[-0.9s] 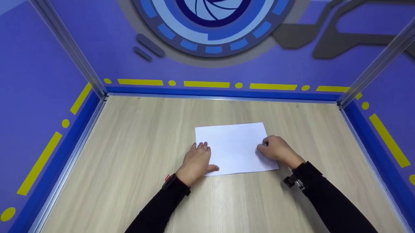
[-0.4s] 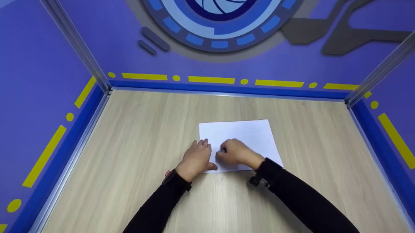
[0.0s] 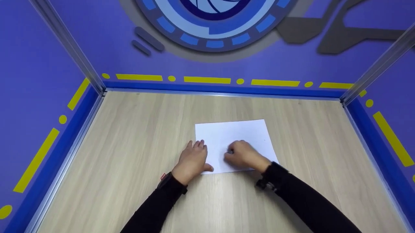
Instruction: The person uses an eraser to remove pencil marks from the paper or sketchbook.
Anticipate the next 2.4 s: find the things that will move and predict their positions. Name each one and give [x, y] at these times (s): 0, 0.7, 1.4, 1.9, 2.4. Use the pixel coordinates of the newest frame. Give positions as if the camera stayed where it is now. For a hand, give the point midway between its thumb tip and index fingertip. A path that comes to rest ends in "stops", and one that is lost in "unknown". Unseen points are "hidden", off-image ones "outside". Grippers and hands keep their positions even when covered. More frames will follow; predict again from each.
small blue eraser: [230, 151] [274, 143] [292, 138] stops
right hand: [233, 158] [278, 150] [292, 144] [294, 142] [278, 148]

